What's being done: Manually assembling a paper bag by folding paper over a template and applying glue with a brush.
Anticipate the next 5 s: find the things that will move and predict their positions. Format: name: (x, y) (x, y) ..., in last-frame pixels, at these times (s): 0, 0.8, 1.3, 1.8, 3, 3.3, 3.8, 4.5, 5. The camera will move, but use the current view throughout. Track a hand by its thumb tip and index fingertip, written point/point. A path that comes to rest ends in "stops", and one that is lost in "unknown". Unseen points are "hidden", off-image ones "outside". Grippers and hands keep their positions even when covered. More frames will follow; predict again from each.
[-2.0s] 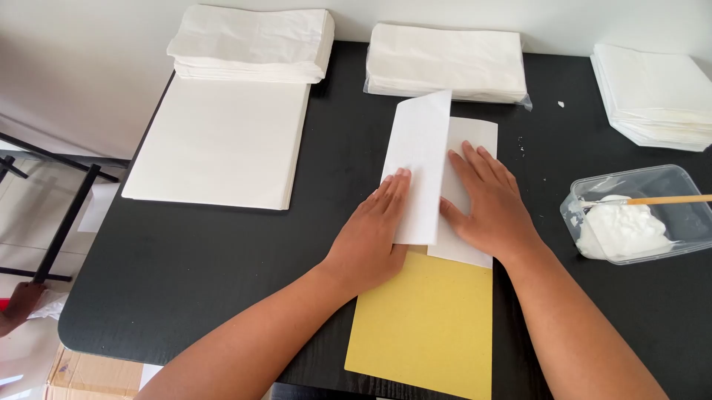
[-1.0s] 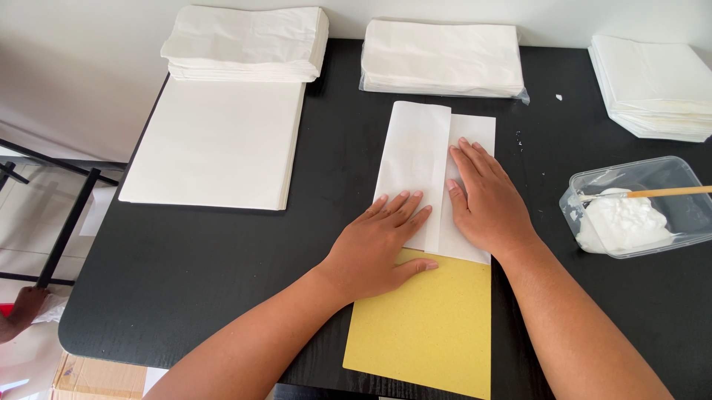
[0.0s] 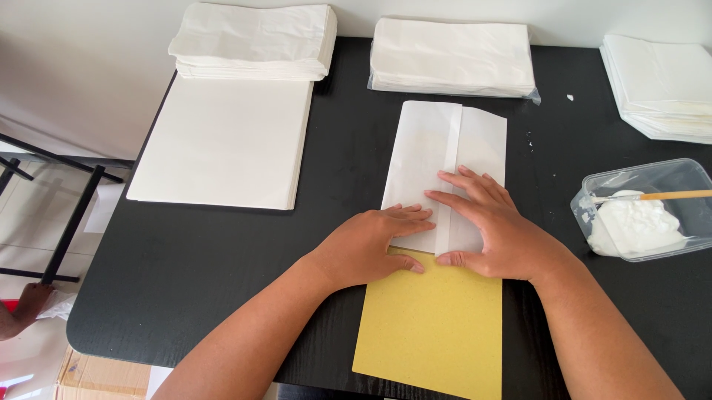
folded white paper sheet: (446, 180) (445, 179) (444, 179) (445, 175) (455, 168) (455, 168) (450, 172) (439, 182) (438, 189)
yellow cardboard template: (433, 304) (433, 304) (433, 304) (432, 299) (427, 290) (427, 291) (429, 292) (443, 308) (454, 318)
left hand: (422, 271)/(432, 221) (422, 268)/(435, 231) (420, 267)/(438, 240) (411, 292)/(402, 198) (401, 270)/(401, 206) (405, 271)/(404, 210) (407, 274)/(405, 221) (390, 238)/(394, 217) (394, 194)/(396, 161)
right hand: (430, 267)/(429, 200) (447, 210)/(432, 183) (434, 208)/(428, 181) (433, 205)/(428, 177) (425, 217)/(407, 210) (430, 219)/(414, 200) (446, 204)/(418, 186) (425, 225)/(403, 203) (427, 236)/(401, 216)

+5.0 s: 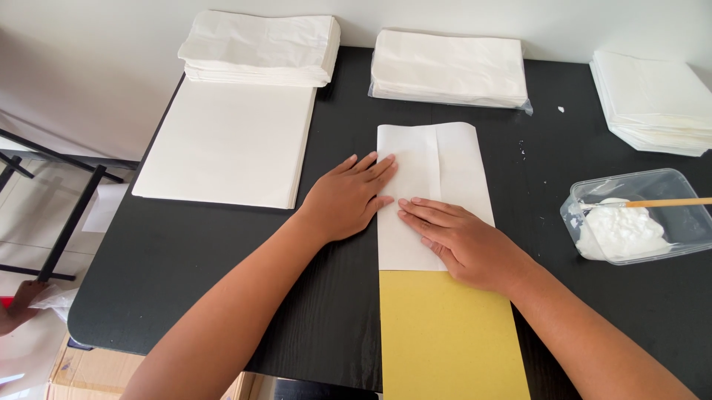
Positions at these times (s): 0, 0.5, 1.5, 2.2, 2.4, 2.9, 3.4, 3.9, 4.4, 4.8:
left hand: (393, 198)/(395, 166) (396, 146)/(390, 116) (408, 135)/(396, 110) (449, 176)/(449, 142) (477, 188)/(488, 167) (477, 155)/(476, 129) (459, 171)/(465, 153) (453, 174)/(464, 152) (445, 165)/(450, 135) (440, 165)/(446, 135)
right hand: (423, 239)/(399, 219) (427, 240)/(402, 220) (426, 239)/(402, 220) (429, 239)/(404, 220) (428, 240)/(403, 220) (429, 241)/(403, 219) (431, 239)/(405, 219) (427, 247)/(411, 230) (406, 280)/(387, 234) (403, 274)/(396, 227)

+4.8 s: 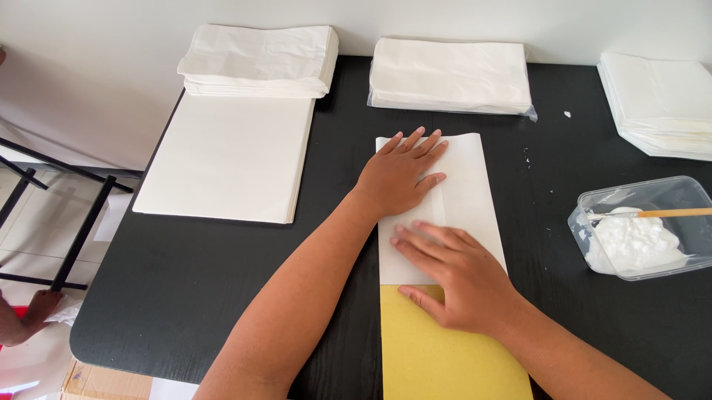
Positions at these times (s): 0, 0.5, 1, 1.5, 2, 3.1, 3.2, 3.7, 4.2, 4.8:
wooden-handled glue brush: (684, 212) (684, 212) (684, 212) (684, 212) (684, 212) (684, 212) (684, 212) outside outside outside
left hand: (439, 173)/(445, 143) (443, 173)/(447, 142) (449, 162)/(446, 125) (420, 202)/(423, 170) (419, 172)/(422, 139) (434, 219)/(427, 170) (433, 215)/(423, 163) (428, 210)/(412, 164) (443, 231)/(442, 179) (454, 242)/(464, 210)
right hand: (401, 288)/(394, 240) (394, 294)/(403, 220) (394, 311)/(381, 256) (391, 310)/(382, 255) (394, 310)/(382, 256) outside outside outside outside outside

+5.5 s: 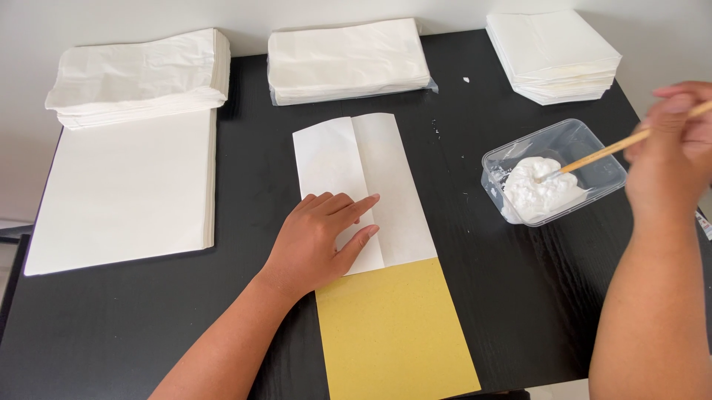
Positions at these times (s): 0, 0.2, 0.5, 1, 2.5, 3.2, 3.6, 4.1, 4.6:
wooden-handled glue brush: (632, 139) (626, 136) (630, 135) (635, 134) (660, 139) (649, 135) (648, 136) (657, 134) (642, 136)
left hand: (373, 227)/(377, 198) (373, 227)/(377, 198) (373, 227)/(377, 199) (372, 226)/(376, 198) (371, 227)/(375, 198) (372, 227)/(376, 198) (380, 252)/(379, 213) (371, 227)/(371, 218) (369, 221)/(348, 237)
right hand: (684, 98)/(668, 98) (685, 101)/(654, 114) (675, 94)/(675, 115) (689, 95)/(680, 107) outside/(705, 116) outside/(700, 122) outside/(689, 121) outside/(700, 116) (709, 126)/(691, 119)

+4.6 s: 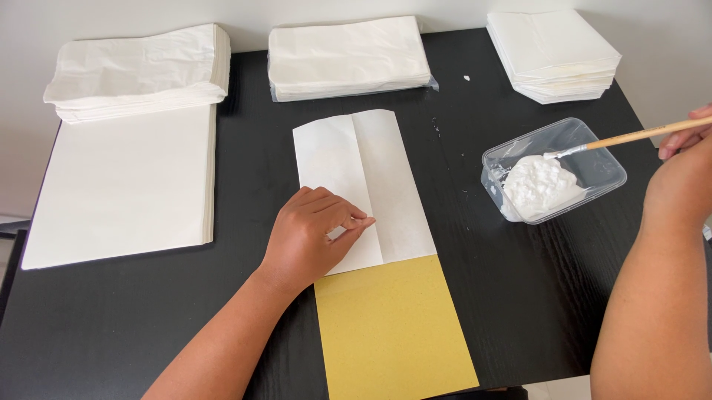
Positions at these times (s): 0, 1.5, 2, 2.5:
right hand: (709, 125)/(691, 118) outside/(689, 118) outside/(694, 97) (711, 106)/(690, 103)

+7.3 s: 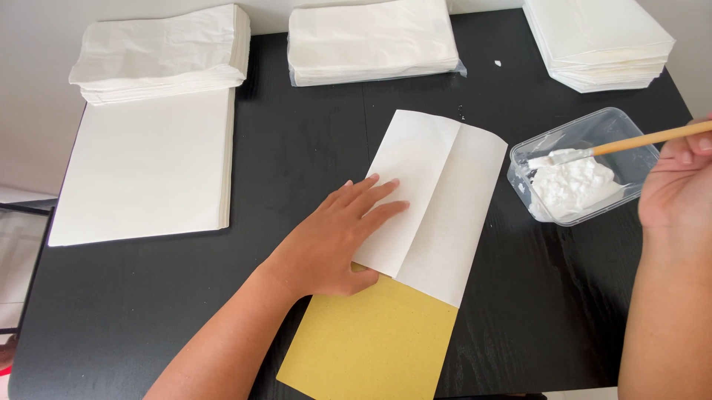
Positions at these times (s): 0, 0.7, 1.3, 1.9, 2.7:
wooden-handled glue brush: (647, 138) (590, 156) (537, 185) (515, 199) (524, 196)
left hand: (373, 271)/(405, 208) (366, 229)/(395, 191) (365, 238)/(403, 195) (363, 243)/(406, 199) (364, 223)/(396, 186)
right hand: outside (677, 112)/(648, 127) (602, 147)/(581, 169) (574, 164)/(556, 180) (601, 163)/(580, 183)

